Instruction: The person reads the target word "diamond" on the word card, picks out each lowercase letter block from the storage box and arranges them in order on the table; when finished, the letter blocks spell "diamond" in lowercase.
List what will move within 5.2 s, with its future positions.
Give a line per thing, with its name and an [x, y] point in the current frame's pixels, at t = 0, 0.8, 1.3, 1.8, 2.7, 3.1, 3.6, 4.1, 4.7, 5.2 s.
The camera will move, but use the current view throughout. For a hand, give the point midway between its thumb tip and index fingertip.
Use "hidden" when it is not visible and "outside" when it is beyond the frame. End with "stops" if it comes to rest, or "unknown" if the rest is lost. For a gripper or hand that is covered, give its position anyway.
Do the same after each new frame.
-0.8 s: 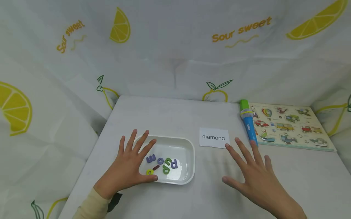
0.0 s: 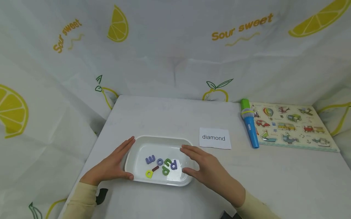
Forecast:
purple letter d: [174, 165] [174, 165] hidden hidden [203, 155] [205, 162] [200, 163] [201, 161] [200, 159] [199, 159]
right hand: [186, 161] [173, 167] [174, 164] [174, 164] [205, 154] [206, 159] [203, 159] [204, 161] [204, 158] [186, 155]

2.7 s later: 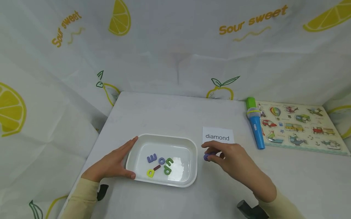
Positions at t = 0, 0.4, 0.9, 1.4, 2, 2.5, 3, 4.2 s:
purple letter d: [207, 157] [208, 164] [203, 164] [204, 162] stops
right hand: [209, 155] [210, 160] [206, 160] [208, 162] [207, 158] [189, 156] [156, 173] [159, 168]

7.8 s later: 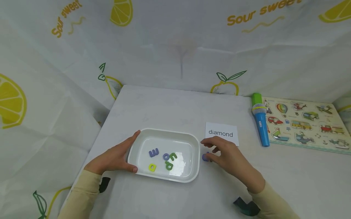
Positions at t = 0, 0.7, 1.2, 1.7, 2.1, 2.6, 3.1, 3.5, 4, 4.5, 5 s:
yellow letter a: [152, 167] [152, 167] [152, 167] [151, 169] [152, 170] [148, 166] [148, 169] [156, 170] [165, 172] [175, 173] [185, 176]
right hand: [207, 151] [172, 165] [156, 170] [152, 170] [153, 170] [154, 169] [152, 172] [153, 170] [169, 168] [176, 172] [184, 172]

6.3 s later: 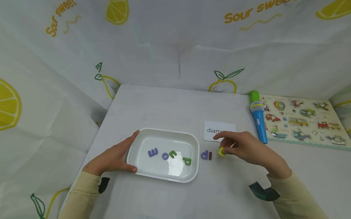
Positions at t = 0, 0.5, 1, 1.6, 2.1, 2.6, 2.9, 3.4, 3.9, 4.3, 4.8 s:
yellow letter a: [222, 151] [220, 158] [217, 156] hidden hidden [217, 157] stops
purple letter m: [153, 152] [153, 152] [153, 152] [153, 152] [153, 152] [153, 152] hidden hidden hidden [161, 168] [193, 154]
right hand: [222, 148] [220, 154] [218, 156] [211, 151] [184, 155] [165, 161] [157, 163] [155, 162] [156, 167] [163, 168] [195, 151]

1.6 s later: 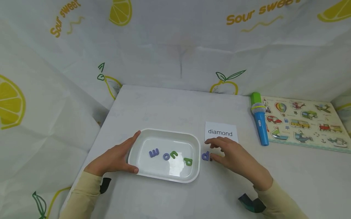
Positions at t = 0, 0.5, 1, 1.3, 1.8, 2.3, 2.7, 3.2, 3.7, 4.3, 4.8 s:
purple letter m: [154, 153] [154, 153] [154, 153] hidden hidden hidden [162, 168] [194, 154] [223, 154] [227, 160] [226, 158]
right hand: [212, 152] [185, 155] [166, 161] [159, 163] [156, 162] [157, 167] [164, 168] [196, 151] [225, 150] [229, 156] [226, 157]

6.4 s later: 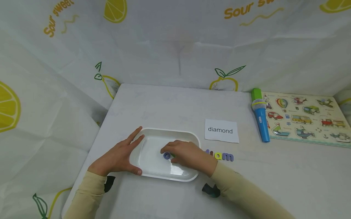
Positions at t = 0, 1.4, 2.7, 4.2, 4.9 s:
purple letter o: [167, 156] [215, 153] [238, 158] stops
right hand: [171, 159] [219, 153] [236, 152] [173, 160] [172, 163]

